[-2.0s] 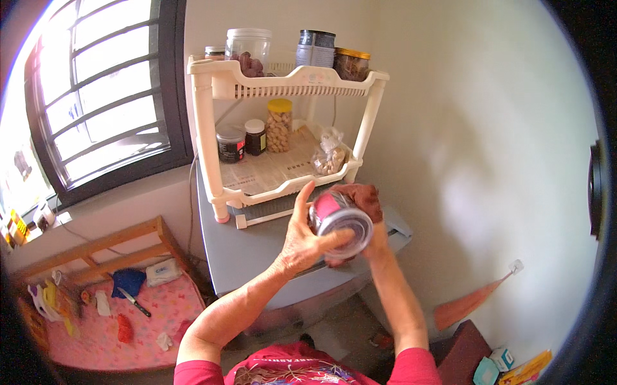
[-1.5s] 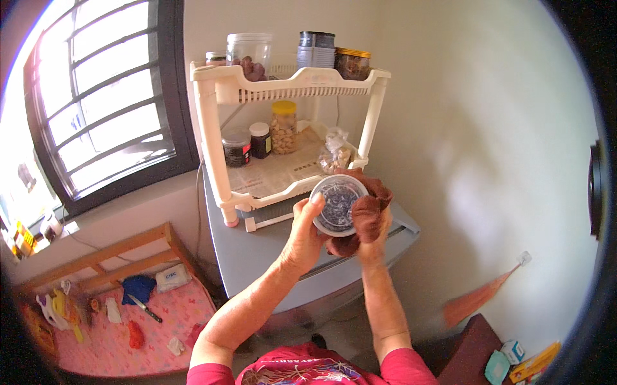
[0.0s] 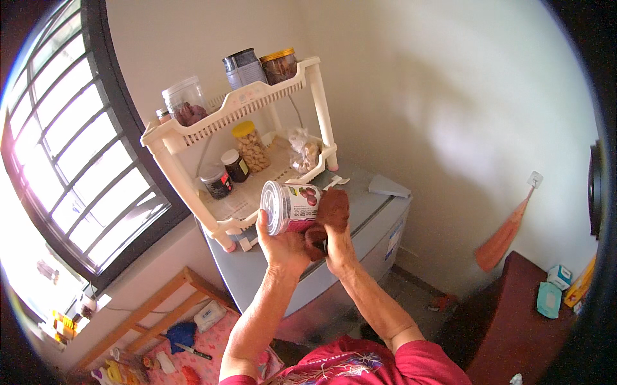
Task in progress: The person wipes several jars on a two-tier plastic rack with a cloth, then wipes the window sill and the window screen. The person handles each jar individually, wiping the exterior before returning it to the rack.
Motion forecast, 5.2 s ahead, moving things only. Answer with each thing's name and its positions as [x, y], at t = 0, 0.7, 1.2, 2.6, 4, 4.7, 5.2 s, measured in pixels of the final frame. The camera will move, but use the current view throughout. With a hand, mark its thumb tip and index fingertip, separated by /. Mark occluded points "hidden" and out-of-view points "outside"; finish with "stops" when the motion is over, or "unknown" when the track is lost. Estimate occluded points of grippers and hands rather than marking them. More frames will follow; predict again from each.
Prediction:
brown cloth: [331, 217] [371, 198] [360, 201] [350, 232] [351, 233] [352, 228] [354, 235]
clear jar with pink label: [292, 207] [333, 218] [330, 206] [243, 69] [244, 83] stops
clear plastic bag of snacks: [303, 153] [303, 153] [303, 153] [303, 153] [298, 158] [275, 135] [285, 139]
left hand: [260, 211]/[297, 195] [311, 211]/[335, 204] [349, 232]/[307, 192] [256, 68]/[238, 83] [306, 163]/[291, 143] [274, 134]/[256, 129] [292, 135]/[259, 122]
right hand: [323, 211]/[318, 206] [362, 188]/[352, 188] [353, 185]/[335, 189] [348, 240]/[343, 227] [351, 246]/[344, 227] [348, 229]/[347, 224] [348, 235]/[350, 234]

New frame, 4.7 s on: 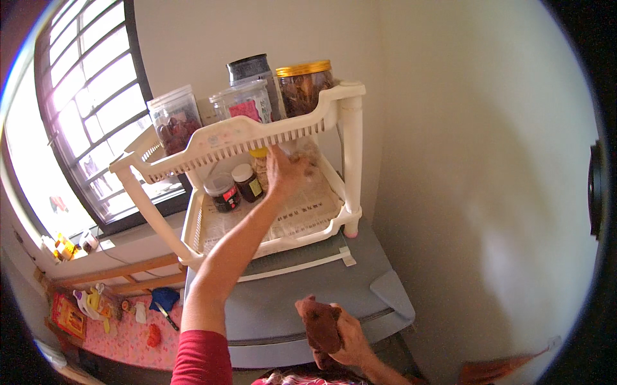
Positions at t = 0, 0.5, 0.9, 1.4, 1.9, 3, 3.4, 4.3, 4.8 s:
brown cloth: [320, 326] [325, 327] [324, 327] [326, 323] [375, 307] [288, 292] [288, 259] [253, 309] [253, 348]
clear plastic bag of snacks: [305, 162] [314, 171] [312, 178] stops
peanut jar with yellow lid: [261, 166] [261, 166] [261, 166] [271, 169] [254, 267] [254, 304] [233, 297] [217, 288] [231, 287]
left hand: [303, 161]/[285, 146] [323, 170]/[289, 141] [289, 172]/[257, 155] [289, 184]/[252, 156] [283, 287]/[226, 237] [280, 321]/[243, 278] [256, 310]/[236, 263] [203, 302]/[218, 252] [203, 288]/[220, 251]
right hand: [314, 326]/[319, 319] [317, 325]/[323, 323] [311, 307]/[321, 322] [320, 323]/[323, 311] [353, 312]/[373, 282] [275, 278]/[282, 260] [259, 262]/[273, 244] [229, 315]/[247, 279] [236, 340]/[276, 311]

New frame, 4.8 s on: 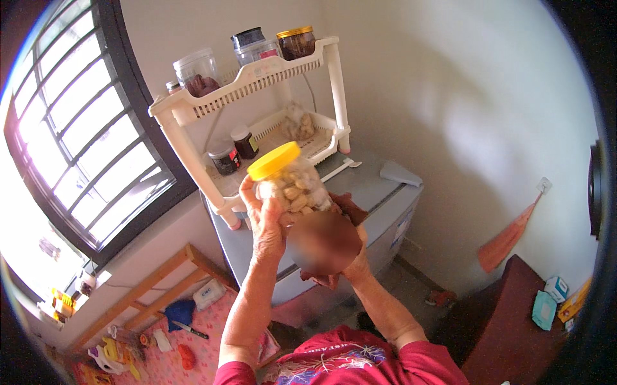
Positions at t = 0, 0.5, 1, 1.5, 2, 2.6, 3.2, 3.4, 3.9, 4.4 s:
brown cloth: [330, 239] [345, 212] [332, 223] [362, 146] [332, 235] [337, 219] [311, 234] [338, 243] [306, 262] [366, 191]
peanut jar with yellow lid: [290, 189] [319, 194] [310, 180] [332, 204] [278, 205] [290, 195] [286, 186] [287, 199] [272, 192] [318, 207]
left hand: [269, 196]/[261, 175] [320, 200]/[299, 177] [317, 184]/[286, 165] [340, 208]/[310, 165] [261, 194]/[255, 175] [307, 217]/[276, 169] [302, 204]/[268, 171] [281, 204]/[266, 174] [278, 197]/[241, 180] [344, 230]/[291, 181]
right hand: [313, 237]/[334, 193] [341, 196]/[351, 171] [323, 201]/[334, 170] [343, 144]/[340, 132] [298, 226]/[302, 198] [298, 203]/[309, 178] [305, 215]/[328, 177] [295, 239]/[326, 196] [308, 239]/[303, 230] [342, 188]/[336, 172]

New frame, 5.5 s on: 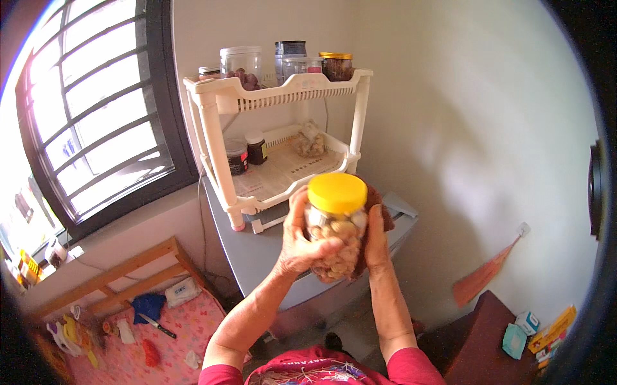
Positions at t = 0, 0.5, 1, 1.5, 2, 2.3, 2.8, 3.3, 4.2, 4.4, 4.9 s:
brown cloth: [376, 217] [358, 292] [324, 220] [380, 308] [404, 279] [414, 270] [411, 289] [338, 352] [321, 354] [370, 295] [283, 355]
peanut jar with yellow lid: [335, 226] [307, 208] [287, 193] [312, 213] [356, 278] [377, 302] [374, 322] [316, 344] [295, 373] [279, 359] [235, 343]
left hand: [339, 242]/[321, 192] [296, 201]/[284, 182] [279, 196]/[292, 181] [283, 194]/[295, 187] [373, 295]/[333, 251] [399, 331]/[354, 281] [389, 335]/[365, 309] [347, 352]/[302, 318] outside/[267, 330] [265, 373]/[268, 321] [222, 367]/[225, 323]
right hand: [371, 203]/[350, 195] [343, 303]/[331, 296] [298, 258]/[294, 205] [358, 318]/[360, 312] [389, 291]/[393, 257] [412, 274]/[398, 260] [389, 304]/[381, 291] [333, 337]/[313, 324] [348, 342]/[335, 331] [369, 297]/[371, 265] outside/[273, 372]

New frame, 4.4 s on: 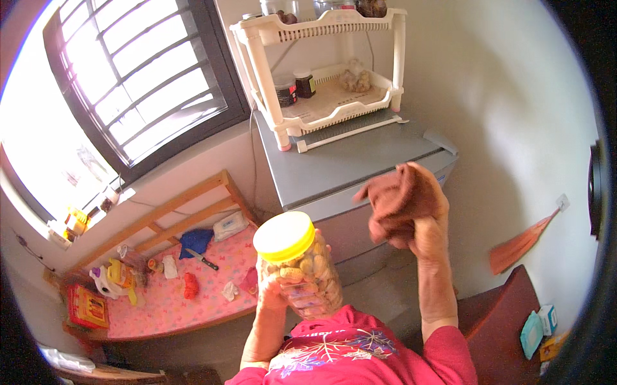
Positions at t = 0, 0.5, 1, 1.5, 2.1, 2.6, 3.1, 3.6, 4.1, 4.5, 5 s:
brown cloth: [397, 204] [303, 253] [284, 246] [281, 252] [243, 231] [283, 225] [259, 253] [239, 211] [238, 266] [262, 225] [269, 238]
peanut jar with yellow lid: [301, 267] [263, 252] [243, 255] [247, 248] [226, 263] [244, 255] [239, 246] [248, 265] [206, 240] [239, 256] [200, 242]
left hand: [283, 276]/[298, 228] [244, 273]/[258, 234] [210, 273]/[239, 225] [230, 273]/[249, 239] [206, 272]/[224, 234] [208, 269]/[223, 236] [229, 268]/[247, 235] [224, 285]/[236, 245] [193, 257]/[202, 222] [219, 263]/[230, 221] [188, 262]/[208, 205]
right hand: [396, 207]/[399, 172] [295, 295]/[287, 266] [288, 283]/[274, 261] [274, 292]/[263, 265] [258, 265]/[238, 232] [281, 235]/[276, 221] [262, 290]/[252, 268] [243, 216]/[230, 206] [253, 290]/[242, 266] [265, 236]/[256, 208] [269, 255]/[265, 223]

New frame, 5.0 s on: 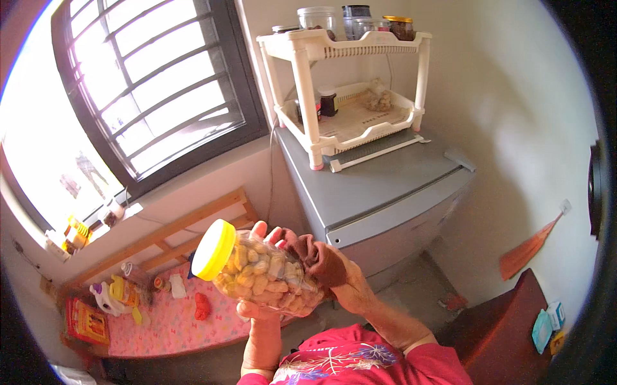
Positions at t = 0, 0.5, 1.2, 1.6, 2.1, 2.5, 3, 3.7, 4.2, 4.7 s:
brown cloth: [318, 260] [408, 203] [426, 186] [428, 188] [428, 189] [431, 183] [426, 187] [428, 152] [378, 160] [385, 159]
peanut jar with yellow lid: [258, 270] [375, 159] [398, 88] [390, 97] stops
small dark jar with white lid: [328, 102] [328, 102] [328, 102] [328, 102] [324, 104] [322, 106] [367, 91] [386, 158] [365, 177] [388, 179]
left hand: [242, 292]/[255, 229] [353, 176]/[350, 151] [398, 103]/[372, 79] [394, 104]/[371, 89] [350, 96]/[324, 82] [327, 111]/[304, 95] [368, 105]/[355, 81] [408, 167]/[381, 142] [392, 186]/[363, 155] [393, 192]/[371, 158]
right hand: [319, 277]/[313, 246] [408, 203]/[394, 194] [423, 196]/[429, 176] [425, 199]/[429, 177] [422, 199]/[429, 178] [431, 190]/[434, 171] [424, 199]/[429, 176] [421, 171]/[423, 140] [382, 155]/[370, 136] [384, 159]/[382, 143]

